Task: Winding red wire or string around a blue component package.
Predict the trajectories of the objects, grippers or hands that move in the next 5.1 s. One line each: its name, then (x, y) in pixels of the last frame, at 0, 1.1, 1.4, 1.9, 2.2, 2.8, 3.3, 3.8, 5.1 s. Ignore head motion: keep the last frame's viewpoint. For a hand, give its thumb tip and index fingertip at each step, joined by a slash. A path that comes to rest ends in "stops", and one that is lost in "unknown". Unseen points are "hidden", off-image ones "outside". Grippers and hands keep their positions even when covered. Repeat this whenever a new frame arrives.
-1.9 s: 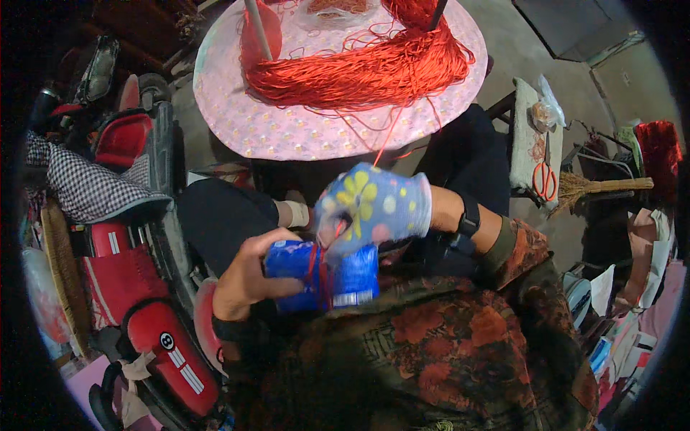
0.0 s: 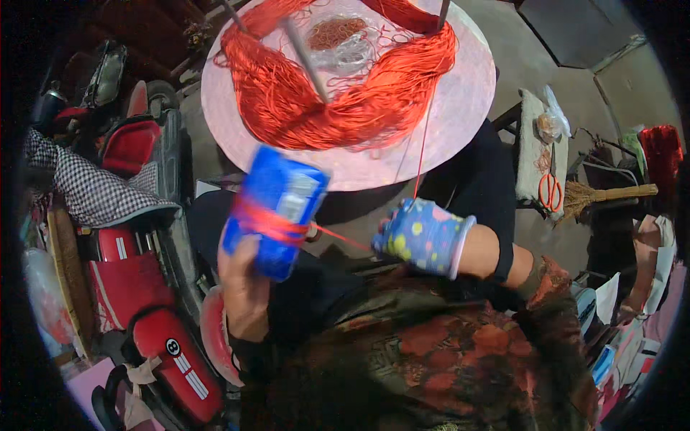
blue plastic package: (275, 212) (327, 233) (307, 244) (349, 286) (308, 208) (292, 206) (306, 213) (279, 208) (348, 256)
skein of red string: (329, 116) (341, 82) (347, 84) (360, 101) (350, 101) (346, 105) (334, 121) (336, 111) (337, 95)
round pink turntable with pegs: (347, 81) (348, 84) (348, 80) (345, 85) (346, 81) (340, 90) (343, 91) (342, 92) (330, 93)
left hand: (231, 251)/(242, 205) (319, 256)/(308, 226) (244, 246)/(271, 220) (328, 303)/(332, 260) (300, 245)/(298, 209) (270, 236)/(268, 205) (277, 245)/(284, 207) (269, 246)/(267, 210) (330, 258)/(322, 233)
right hand: (389, 250)/(387, 245) (374, 272)/(372, 261) (358, 228)/(356, 228) (359, 211)/(357, 207) (379, 253)/(377, 248) (383, 253)/(382, 243) (387, 252)/(389, 247) (384, 234)/(379, 228) (374, 242)/(374, 228)

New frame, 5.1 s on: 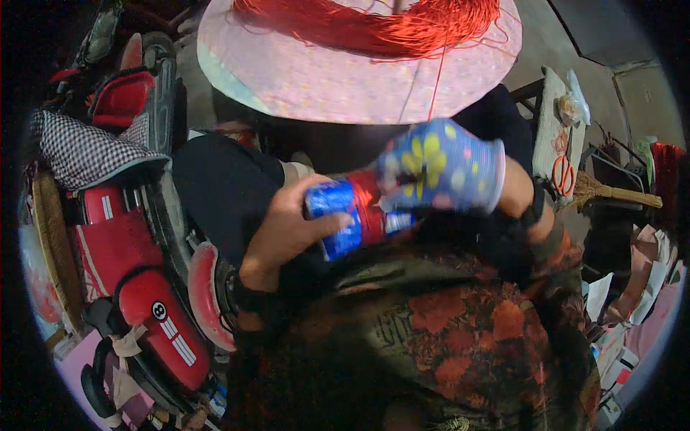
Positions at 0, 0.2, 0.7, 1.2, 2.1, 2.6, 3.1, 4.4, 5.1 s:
blue plastic package: (359, 213) (354, 250) (369, 231) (363, 218) (310, 156) (333, 171) (366, 230) (339, 233) (301, 165)
skein of red string: (367, 30) (382, 37) (366, 47) (365, 47) (346, 57) (341, 50) (365, 30) (376, 46) (380, 41)
round pink turntable with pegs: (359, 27) (364, 30) (360, 25) (363, 32) (359, 41) (357, 40) (360, 35) (368, 21) (374, 21)
left hand: (339, 214)/(330, 185) (314, 251)/(324, 195) (341, 235)/(346, 193) (343, 225)/(336, 193) (294, 185)/(292, 153) (305, 187)/(317, 157) (334, 228)/(344, 199) (295, 251)/(313, 191) (262, 199)/(261, 153)
right hand: (393, 200)/(394, 184) (401, 155)/(396, 149) (400, 163)/(394, 154) (391, 190)/(391, 175) (397, 208)/(398, 198) (395, 206)/(387, 194) (379, 185)/(383, 167) (377, 150)/(376, 151) (392, 234)/(384, 228)

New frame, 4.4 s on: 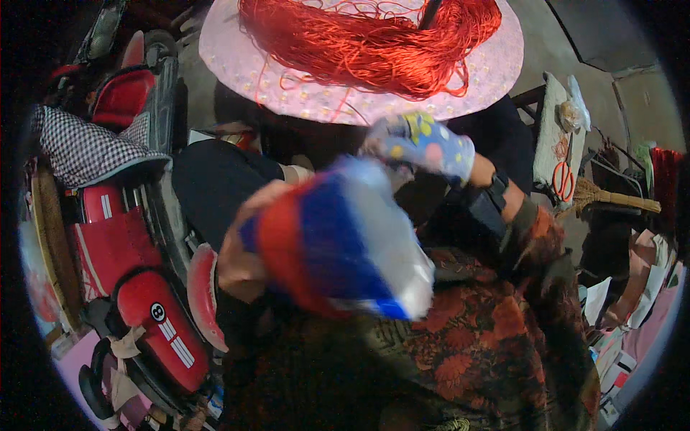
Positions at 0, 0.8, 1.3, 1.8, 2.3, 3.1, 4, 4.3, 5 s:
blue plastic package: (336, 239) (297, 172) (259, 233) (320, 262) (341, 233) (312, 304) (391, 320) (352, 168) (363, 209)
skein of red string: (369, 52) (373, 47) (361, 45) (356, 49) (364, 54) (366, 56) (381, 77) (378, 59) (367, 47)
round pink turntable with pegs: (361, 27) (366, 27) (361, 20) (360, 20) (371, 26) (371, 22) (389, 30) (388, 25) (379, 19)
left hand: (294, 258)/(309, 198) (259, 208)/(257, 161) (287, 242)/(270, 216) (290, 292)/(308, 240) (325, 258)/(325, 202) (283, 295)/(340, 270) (319, 317)/(362, 256) (332, 203)/(315, 164) (366, 227)/(351, 190)
right hand: (372, 156)/(371, 156) (388, 238)/(380, 233) (375, 212)/(371, 215) (360, 198)/(360, 207) (370, 198)/(370, 202) (410, 168)/(404, 158) (445, 166)/(435, 158) (425, 246)/(425, 237) (423, 226)/(413, 219)

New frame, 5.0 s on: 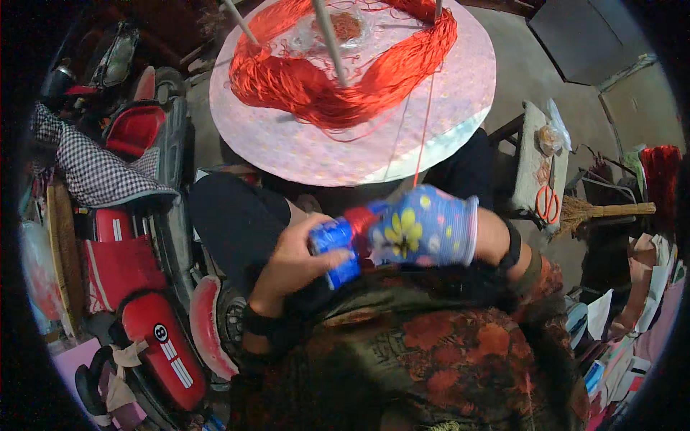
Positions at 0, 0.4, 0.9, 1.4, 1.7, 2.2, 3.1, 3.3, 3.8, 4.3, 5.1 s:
blue plastic package: (345, 242) (310, 203) (312, 286) (351, 294) (325, 208) (301, 208) (337, 267) (316, 211) (306, 200) (296, 202) (362, 273)
skein of red string: (343, 102) (350, 80) (353, 92) (357, 100) (355, 104) (345, 112) (339, 99) (343, 92) (354, 85) (373, 94) (358, 108)
left hand: (346, 257)/(335, 226) (272, 226)/(293, 194) (305, 319)/(336, 291) (322, 299)/(338, 250) (293, 223)/(292, 196) (275, 248)/(281, 201) (314, 266)/(316, 227) (291, 228)/(284, 199) (258, 218)/(276, 195) (285, 233)/(294, 206) (343, 280)/(337, 239)
right hand: (394, 256)/(385, 249) (382, 238)/(381, 234) (392, 201)/(385, 193) (392, 188)/(385, 191) (388, 260)/(381, 255) (388, 269)/(377, 264) (382, 217)/(376, 216) (388, 275)/(384, 267) (385, 273)/(380, 268) (389, 255)/(383, 252) (378, 245)/(379, 229)

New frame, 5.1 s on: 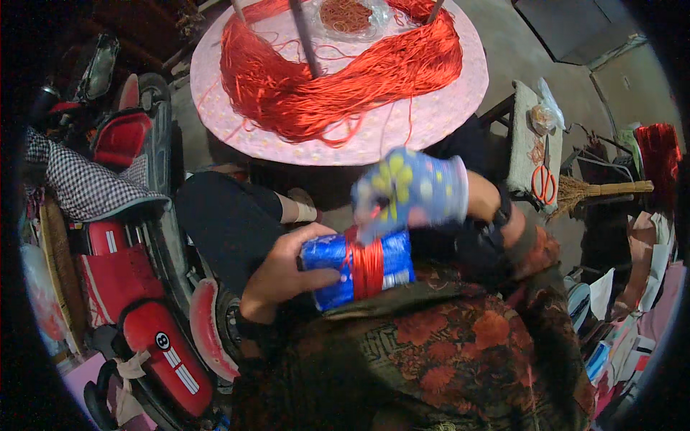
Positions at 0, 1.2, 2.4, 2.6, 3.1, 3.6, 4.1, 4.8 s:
blue plastic package: (358, 267) (346, 256) (354, 268) (302, 202) (304, 269) (336, 262) (354, 275) (329, 250)
skein of red string: (340, 95) (320, 105) (331, 82) (339, 86) (330, 92) (326, 96) (322, 112) (326, 100)
round pink turntable with pegs: (340, 60) (327, 78) (328, 74) (325, 71) (322, 69) (324, 75) (325, 88) (332, 81)
left hand: (339, 276)/(329, 234) (324, 265)/(323, 230) (320, 269)/(325, 235) (261, 225)/(282, 189) (255, 275)/(299, 244) (299, 282)/(326, 235) (322, 286)/(339, 242) (280, 272)/(307, 223)
right hand: (372, 238)/(372, 221) (362, 219)/(359, 208) (369, 197)/(366, 193) (381, 247)/(370, 242) (379, 215)/(373, 212) (376, 190)/(369, 186) (373, 202)/(367, 193) (382, 196)/(381, 194)

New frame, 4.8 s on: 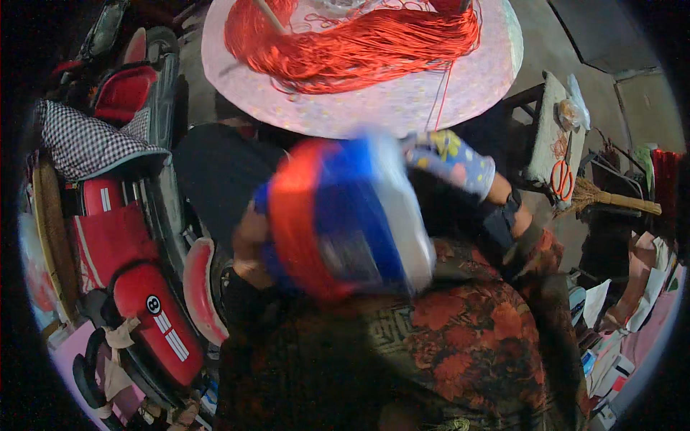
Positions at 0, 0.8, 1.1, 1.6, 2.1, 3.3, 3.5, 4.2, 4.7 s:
blue plastic package: (345, 215) (300, 149) (370, 222) (357, 218) (334, 189) (333, 165) (369, 241) (357, 254) (368, 220)
skein of red string: (354, 54) (353, 33) (358, 32) (365, 41) (355, 50) (344, 66) (351, 69) (341, 50) (352, 32)
round pink turntable with pegs: (362, 34) (355, 30) (357, 28) (347, 31) (351, 31) (352, 42) (358, 36) (354, 36) (355, 29)
left hand: (289, 238)/(322, 183) (234, 198)/(267, 156) (344, 223)/(343, 192) (336, 214)/(329, 187) (328, 204)/(316, 176) (296, 170)/(294, 151) (342, 231)/(349, 198) (317, 258)/(348, 212) (343, 218)/(341, 189)
right hand: (405, 163)/(402, 160) (400, 226)/(390, 216) (389, 156)/(387, 145) (392, 195)/(391, 180) (382, 209)/(385, 193) (393, 213)/(393, 207) (394, 152)/(395, 142) (395, 150)/(387, 141) (387, 194)/(391, 174)

